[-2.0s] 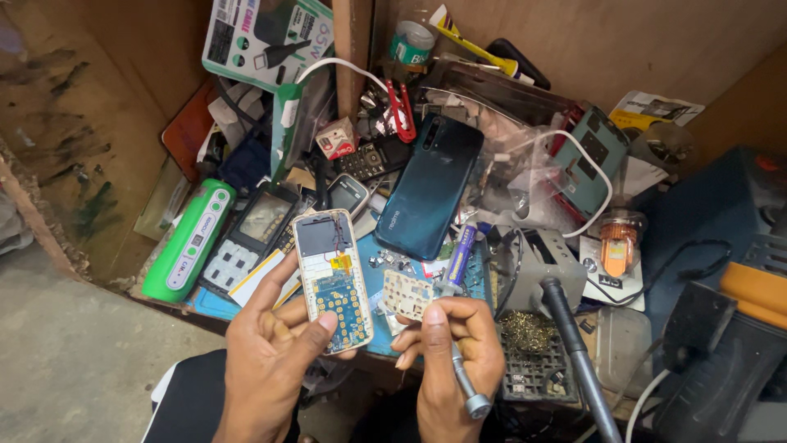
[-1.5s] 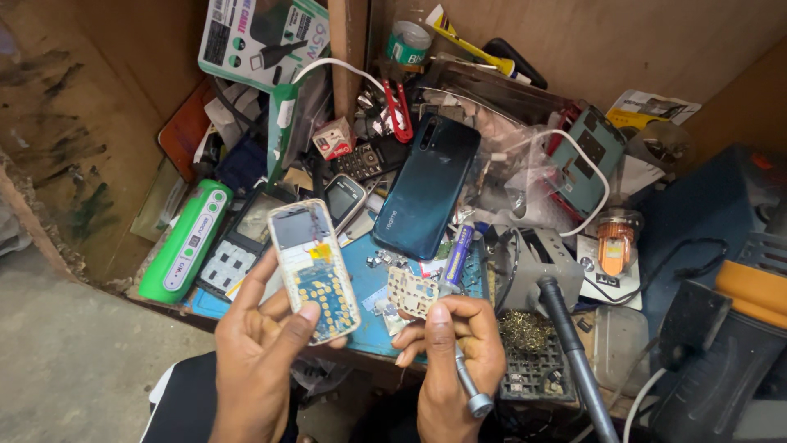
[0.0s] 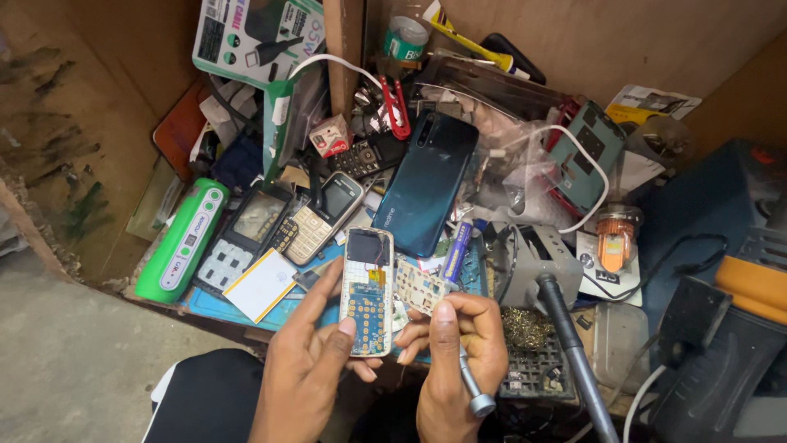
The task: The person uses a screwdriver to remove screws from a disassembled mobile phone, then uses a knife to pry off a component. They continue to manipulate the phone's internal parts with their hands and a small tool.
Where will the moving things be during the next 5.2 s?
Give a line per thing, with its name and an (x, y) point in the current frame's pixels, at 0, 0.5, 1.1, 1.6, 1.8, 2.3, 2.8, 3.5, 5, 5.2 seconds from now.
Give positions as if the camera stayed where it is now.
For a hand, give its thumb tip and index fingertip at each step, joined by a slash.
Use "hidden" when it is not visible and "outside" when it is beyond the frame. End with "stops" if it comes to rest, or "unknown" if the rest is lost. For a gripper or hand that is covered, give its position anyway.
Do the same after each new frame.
opened white phone with blue circuit board: (366, 293) (350, 293) (349, 294) (357, 298) stops
white keypad dome sheet: (422, 288) (421, 288) (416, 289) (416, 289) (406, 291) (374, 301) (325, 298) (335, 291) (369, 328) (369, 322)
silver precision screwdriver: (464, 364) (465, 364) (461, 364) (462, 362) (458, 359) (446, 357) (442, 346) (440, 338) (422, 360) (429, 353)
left hand: (348, 323)/(336, 260) (349, 332)/(322, 269) (356, 321)/(312, 263) (336, 319)/(311, 281) (319, 306)/(309, 285) (358, 324)/(348, 280) (301, 301)/(311, 282) (307, 307)/(326, 292) (363, 336)/(366, 329) (358, 332)/(365, 326)
right hand: (444, 306)/(439, 303) (443, 305)/(438, 301) (440, 307)/(434, 303) (440, 305)/(434, 303) (432, 303)/(426, 305) (408, 307)/(397, 309) (505, 355)/(427, 302) (470, 329)/(418, 314) (369, 335)/(375, 322) (385, 327)/(384, 325)

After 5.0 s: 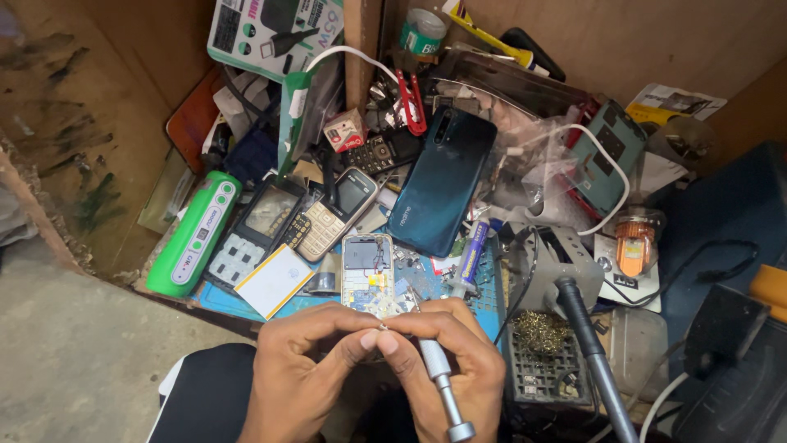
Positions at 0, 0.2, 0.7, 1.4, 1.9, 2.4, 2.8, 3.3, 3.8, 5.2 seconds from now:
white keypad dome sheet: (382, 330) (382, 324) (371, 313) (364, 302) (359, 302) (353, 304) (380, 311) (402, 290) (402, 290) (329, 292)
silver precision screwdriver: (437, 364) (443, 357) (473, 344) (455, 332) (434, 296) (462, 333) (456, 343) (459, 345) (452, 346) (450, 344)
left hand: (376, 337)/(378, 330) (370, 334)/(377, 327) (352, 316)/(362, 307) (344, 310)/(357, 302) (341, 308)/(352, 299) (318, 313)/(337, 306) (339, 313)/(357, 305) (314, 297)/(322, 299) (333, 308)/(327, 294) (312, 294)/(321, 310)
right hand: (383, 337)/(389, 324) (399, 329)/(397, 326) (448, 314)/(430, 318) (412, 299)/(415, 292) (418, 265)/(424, 253) (418, 296)/(412, 290) (401, 315)/(405, 305) (420, 308)/(422, 297) (414, 311)/(420, 299) (423, 321)/(428, 301)

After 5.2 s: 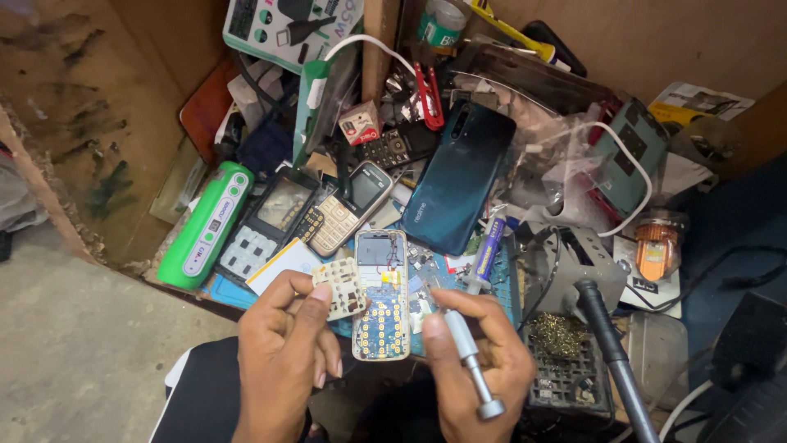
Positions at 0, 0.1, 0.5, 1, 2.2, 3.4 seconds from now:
white keypad dome sheet: (341, 288) (341, 290) (348, 294) (371, 299) (315, 247) (306, 240)
silver precision screwdriver: (464, 345) (468, 342) (447, 345) (469, 351) (458, 359) (459, 363)
left hand: (324, 290)/(332, 306) (324, 289)/(332, 307) (338, 295)/(344, 309) (358, 306)/(357, 300) (298, 262)/(295, 249) (284, 244)/(263, 236)
right hand: (436, 321)/(442, 300) (441, 321)/(447, 298) (415, 324)/(426, 312) (440, 323)/(435, 307) (425, 327)/(427, 319) (426, 329)/(430, 322)

